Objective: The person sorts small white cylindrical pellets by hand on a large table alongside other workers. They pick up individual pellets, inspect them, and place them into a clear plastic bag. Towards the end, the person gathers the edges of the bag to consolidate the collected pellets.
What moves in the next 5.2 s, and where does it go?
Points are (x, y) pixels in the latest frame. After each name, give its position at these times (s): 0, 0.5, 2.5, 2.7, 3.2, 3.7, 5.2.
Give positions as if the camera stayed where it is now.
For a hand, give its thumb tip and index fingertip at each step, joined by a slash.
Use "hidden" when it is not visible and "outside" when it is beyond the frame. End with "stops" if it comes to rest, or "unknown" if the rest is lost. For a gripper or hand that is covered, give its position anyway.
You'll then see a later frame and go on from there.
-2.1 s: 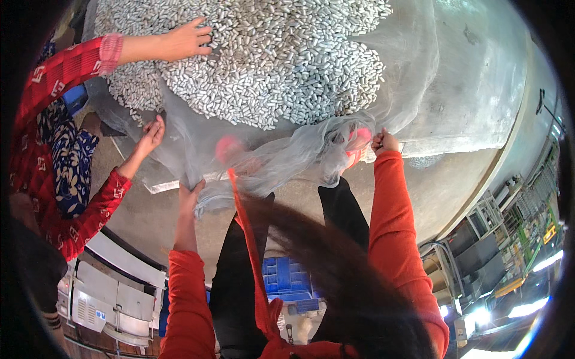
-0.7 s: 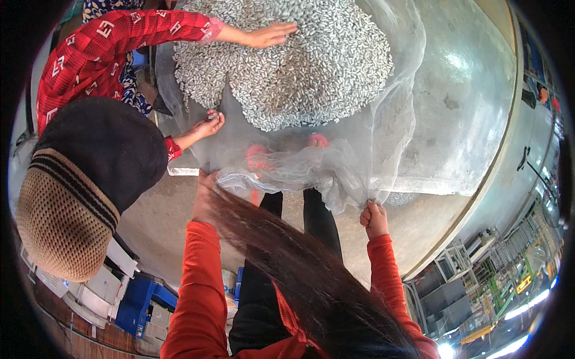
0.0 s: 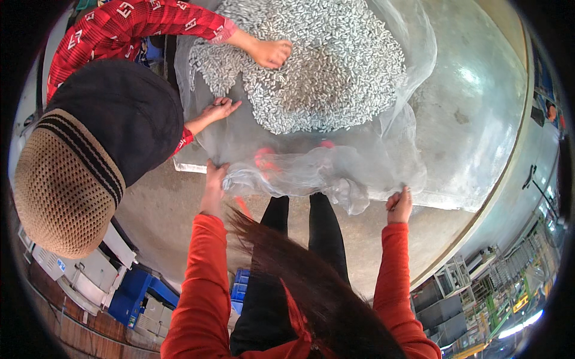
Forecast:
translucent mesh net holding white pellets: (305, 103) (304, 108) (294, 106) (294, 106) (294, 106) (294, 106) (298, 109)
handful of small metal pieces: hidden hidden (286, 109) (284, 110) (258, 105) hidden hidden
left hand: (230, 163)/(222, 156) (236, 171)/(221, 161) (282, 115)/(279, 110) (231, 117)/(239, 117) (230, 118)/(231, 107) (233, 102)/(236, 104) (237, 134)/(225, 134)
right hand: (406, 186)/(402, 193) (383, 170)/(388, 160) (295, 95)/(285, 100) (290, 96)/(284, 100) (259, 94)/(254, 95) (223, 128)/(225, 119) (351, 154)/(366, 157)

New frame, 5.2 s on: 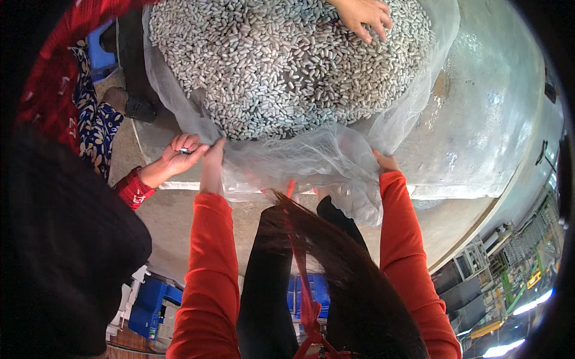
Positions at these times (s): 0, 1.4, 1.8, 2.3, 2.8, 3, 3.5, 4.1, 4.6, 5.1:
translucent mesh net holding white pellets: (296, 99) (312, 88) (295, 63) (296, 67) (291, 51) (293, 38) (278, 2) (240, 6) (260, 6) (265, 38)
left hand: (222, 141)/(209, 141) (217, 159)/(212, 148) (213, 154)/(201, 146) (214, 165)/(201, 157) (211, 158)/(189, 147) (214, 159)/(190, 144) (230, 183)/(201, 160) (173, 63)/(173, 73) (173, 13)/(181, 4) (158, 119)/(147, 112)
right hand: (370, 150)/(387, 150) (399, 222)/(395, 214) (399, 211)/(394, 203) (397, 205)/(392, 204) (397, 196)/(397, 189) (399, 201)/(399, 193) (284, 173)/(301, 154) (249, 175)/(265, 169) (264, 197)/(273, 189) (302, 217)/(307, 199)

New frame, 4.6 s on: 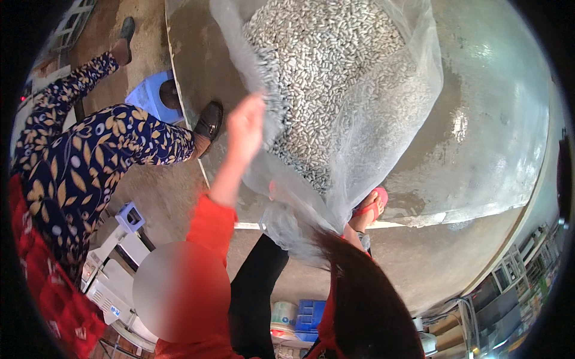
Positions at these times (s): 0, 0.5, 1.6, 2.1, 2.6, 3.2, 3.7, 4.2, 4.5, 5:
translucent mesh net holding white pellets: (328, 103) (327, 118) (342, 147) (335, 136) (327, 136) (331, 138) (332, 140) (332, 138) (329, 141) (327, 135)
left hand: (259, 102)/(261, 91) (256, 184)/(237, 174) (293, 280)/(289, 268) (292, 269)/(284, 257) (293, 258)/(290, 249) (296, 260)/(290, 250) (297, 258)/(292, 247) stops
right hand: (329, 233)/(335, 226) (358, 246)/(361, 232) (413, 261)/(410, 254) (411, 253)/(407, 250) (412, 253)/(406, 251) (402, 251)/(400, 247) (400, 253)/(397, 250) (398, 253)/(397, 250) (391, 257)/(396, 251) (401, 252)/(404, 248)

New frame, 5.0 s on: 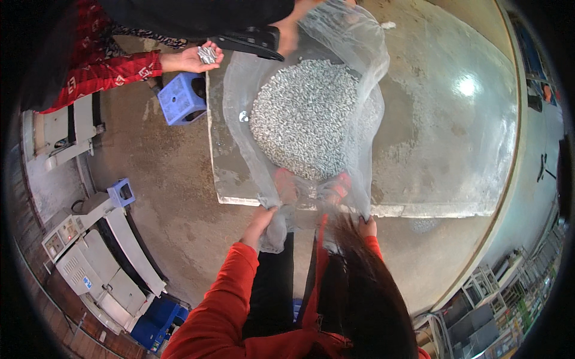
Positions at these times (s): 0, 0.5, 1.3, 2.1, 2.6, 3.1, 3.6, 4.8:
translucent mesh net holding white pellets: (305, 121) (307, 121) (302, 121) (316, 126) (320, 123) (319, 126) (312, 120) (313, 117)
left hand: (276, 208)/(271, 204) (276, 208)/(272, 202) (274, 207)/(269, 202) (268, 198)/(264, 195) (266, 199)/(261, 197) (267, 202)/(263, 200) (270, 203)/(265, 200) (266, 197)/(262, 200)
right hand: (359, 216)/(362, 217) (354, 221)/(360, 222) (360, 217)/(362, 224) (386, 188)/(371, 185) (374, 198)/(363, 200) (369, 203)/(369, 206) (326, 217)/(331, 212) (359, 222)/(360, 224)

